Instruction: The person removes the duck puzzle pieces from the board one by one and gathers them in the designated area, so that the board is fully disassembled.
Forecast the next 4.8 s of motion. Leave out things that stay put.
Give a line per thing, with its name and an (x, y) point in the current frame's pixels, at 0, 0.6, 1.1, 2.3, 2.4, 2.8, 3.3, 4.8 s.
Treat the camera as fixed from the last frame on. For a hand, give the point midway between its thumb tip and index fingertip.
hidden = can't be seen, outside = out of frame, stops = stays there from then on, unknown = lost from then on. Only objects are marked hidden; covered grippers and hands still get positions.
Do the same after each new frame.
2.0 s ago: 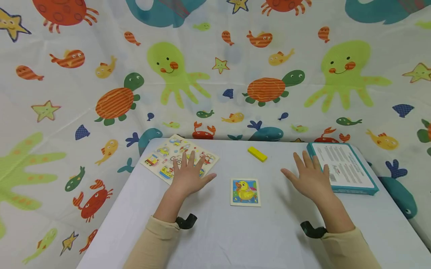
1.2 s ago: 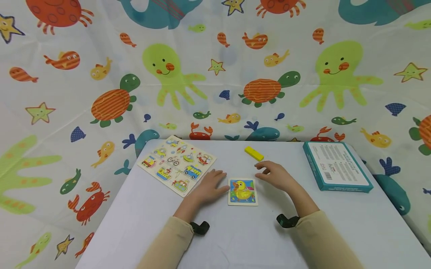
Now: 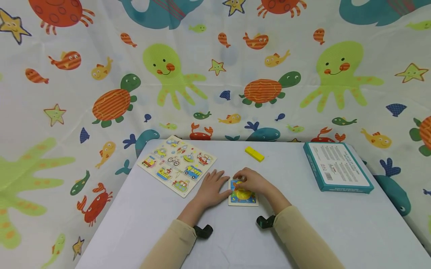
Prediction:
blue puzzle piece with orange beak: (234, 184) (234, 184) (235, 184) (261, 179) (264, 179) (268, 181) (267, 181) hidden
right hand: (230, 184) (230, 183) (232, 181) (260, 174) (263, 175) (267, 178) (266, 178) (248, 175)

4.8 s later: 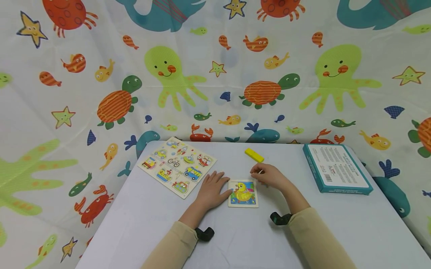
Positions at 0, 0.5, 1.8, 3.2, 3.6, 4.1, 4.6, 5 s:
right hand: (248, 176) (236, 181) (235, 186) (236, 182) stops

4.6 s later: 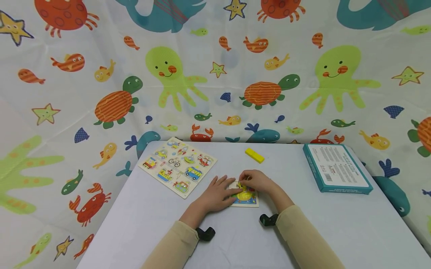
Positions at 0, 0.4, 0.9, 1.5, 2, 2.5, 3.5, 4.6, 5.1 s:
yellow duck head puzzle piece: (241, 185) (242, 185) (244, 181) (264, 177) (278, 179) stops
right hand: (237, 183) (238, 182) (240, 179) (261, 174) (275, 176) (277, 178) (275, 176) (245, 184) (244, 187)

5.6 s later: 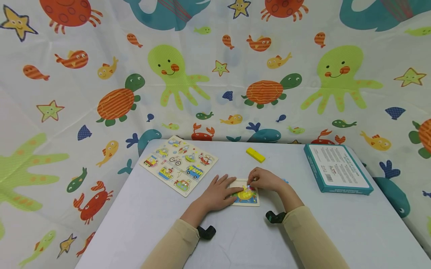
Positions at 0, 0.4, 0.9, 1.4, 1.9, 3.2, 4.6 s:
blue and green corner puzzle piece: (251, 185) (251, 185) (250, 184) (251, 184) (252, 183) (292, 180) (296, 182)
right hand: (246, 185) (246, 185) (246, 182) (245, 182) (247, 182) (290, 175) (290, 176)

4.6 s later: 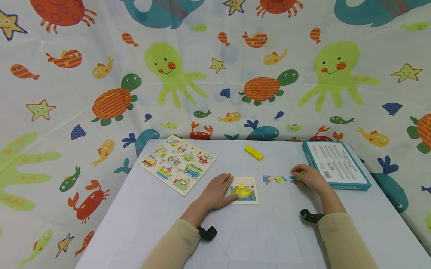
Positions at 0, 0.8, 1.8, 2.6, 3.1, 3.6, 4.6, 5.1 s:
blue and yellow edge puzzle piece: (234, 191) (234, 191) (234, 191) (234, 190) (234, 189) (235, 187) (261, 185) (268, 188)
right hand: (288, 173) (258, 172) (232, 185) (232, 188) (232, 186) (234, 184) (259, 181) (266, 183)

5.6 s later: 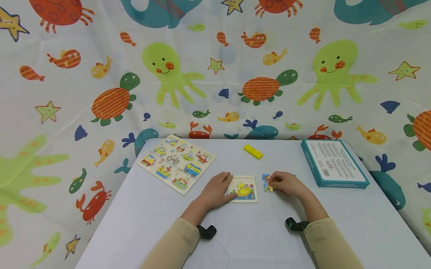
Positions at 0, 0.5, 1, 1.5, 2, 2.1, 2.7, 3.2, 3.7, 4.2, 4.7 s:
right hand: (267, 184) (267, 184) (261, 181) (246, 182) (237, 183) stops

